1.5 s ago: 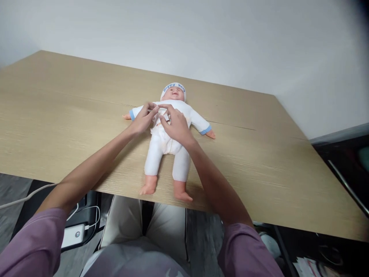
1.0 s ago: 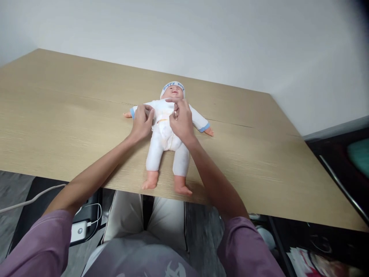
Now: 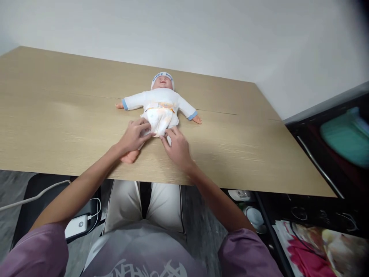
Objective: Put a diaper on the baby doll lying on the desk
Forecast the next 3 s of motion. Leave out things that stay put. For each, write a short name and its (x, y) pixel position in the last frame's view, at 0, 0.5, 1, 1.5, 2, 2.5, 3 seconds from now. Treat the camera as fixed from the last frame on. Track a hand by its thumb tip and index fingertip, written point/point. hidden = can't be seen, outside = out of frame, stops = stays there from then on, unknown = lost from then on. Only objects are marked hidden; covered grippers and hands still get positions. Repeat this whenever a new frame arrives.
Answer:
baby doll in white outfit: (160, 110) (160, 110) (160, 110) (160, 110) (160, 110) (166, 118) (156, 249)
white disposable diaper: (160, 120) (160, 121) (159, 122) (159, 121) (160, 121) (168, 135) (174, 256)
left hand: (155, 134)/(149, 135) (155, 132)/(149, 131) (155, 134)/(148, 128) (153, 122)/(153, 126) (139, 117)/(136, 113) (144, 118)/(134, 114) (119, 267)/(115, 255)
right hand: (162, 136)/(161, 137) (160, 135)/(167, 130) (164, 130)/(168, 133) (165, 130)/(169, 134) (189, 125)/(188, 120) (185, 109)/(185, 103) (169, 206)/(158, 195)

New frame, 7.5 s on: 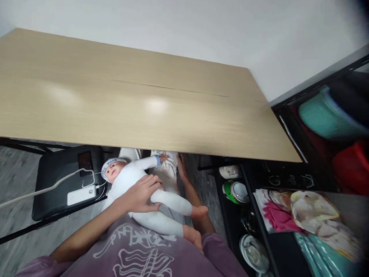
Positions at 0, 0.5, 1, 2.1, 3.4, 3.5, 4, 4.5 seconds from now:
baby doll in white outfit: (138, 192) (138, 191) (140, 193) (159, 187) (159, 99) (159, 95) (159, 82) (161, 81)
left hand: (159, 204)/(162, 192) (158, 204)/(162, 191) (163, 208)/(163, 199) (123, 181)/(113, 163) (141, 92)/(132, 90) (142, 89)/(133, 86) (144, 80)/(133, 72) (137, 84)/(126, 75)
right hand: (175, 154)/(177, 152) (168, 158)/(170, 151) (152, 168)/(148, 157) (180, 156)/(175, 144) (179, 98)/(182, 94) (178, 95)/(182, 91) (177, 85)/(183, 80) (182, 88)/(187, 80)

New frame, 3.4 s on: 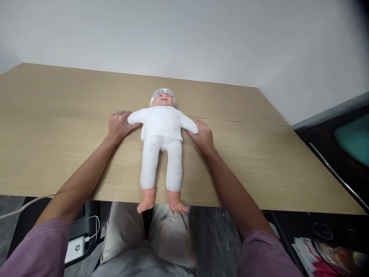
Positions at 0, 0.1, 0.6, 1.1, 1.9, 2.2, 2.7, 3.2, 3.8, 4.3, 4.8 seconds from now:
baby doll in white outfit: (162, 135) (162, 129) (161, 112) stops
white disposable diaper: (172, 233) (172, 233) (172, 233) (172, 233) (172, 233) (172, 233) (171, 228) (166, 225) (160, 221) (161, 220) (157, 193)
left hand: (142, 123)/(132, 119) (142, 119)/(132, 115) (145, 108)/(133, 100) (137, 111)/(126, 103) (132, 114)/(128, 104) (151, 210)/(154, 203) (171, 230)/(167, 227) unknown
right hand: (185, 128)/(188, 122) (184, 123)/(187, 118) (182, 111)/(188, 105) (188, 114)/(192, 105) (193, 124)/(199, 110) (194, 190)/(192, 180) (179, 226)/(183, 218) unknown

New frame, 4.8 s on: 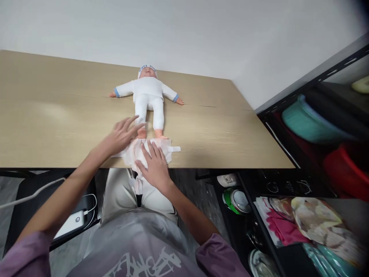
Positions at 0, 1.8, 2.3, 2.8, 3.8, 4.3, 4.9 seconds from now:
baby doll in white outfit: (149, 95) (145, 94) (146, 94) (148, 95) (147, 109) stops
white disposable diaper: (146, 163) hidden (146, 121) (146, 121) (148, 123) (148, 97) (147, 113)
left hand: (133, 138)/(144, 130) (166, 101)/(172, 92) (162, 100)/(166, 89) (134, 120)/(136, 113) (141, 140)/(140, 128) (141, 85)/(138, 92) (137, 96)/(136, 106)

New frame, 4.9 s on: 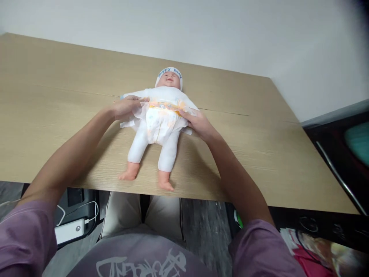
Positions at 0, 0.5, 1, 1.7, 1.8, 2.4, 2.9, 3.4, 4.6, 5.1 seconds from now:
left hand: (150, 98)/(148, 109) (181, 112)/(180, 106) (181, 128)/(181, 109) (181, 123)/(181, 105) (173, 114)/(175, 101) (136, 125)/(127, 125) (154, 100)/(148, 111) (152, 103)/(146, 109) (155, 136)/(149, 136) (154, 134)/(145, 127)
right hand: (179, 110)/(177, 113) (185, 129)/(192, 131) (189, 120)/(194, 129) (177, 124)/(171, 110) (181, 123)/(172, 108) (145, 111)/(144, 101) (144, 111)/(144, 95) (151, 104)/(150, 92) (161, 138)/(161, 138) (163, 135)/(171, 131)

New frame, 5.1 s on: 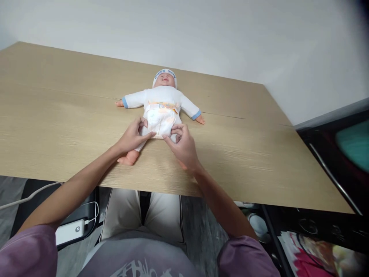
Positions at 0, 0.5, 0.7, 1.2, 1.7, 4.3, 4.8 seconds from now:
baby doll in white outfit: (163, 109) (163, 109) (163, 109) (163, 109) (163, 111) (154, 262) (154, 261)
white disposable diaper: (160, 120) (160, 123) (161, 122) (161, 123) (162, 122) (165, 256) (165, 255)
left hand: (155, 134)/(146, 127) (158, 133)/(153, 133) (154, 126)/(153, 127) (152, 124)/(151, 128) (141, 106)/(135, 95) unknown
right hand: (163, 135)/(171, 131) (162, 134)/(167, 139) (165, 130)/(168, 137) (168, 137)/(169, 135) (184, 113)/(192, 103) (160, 212)/(156, 210) (160, 211)/(155, 210)

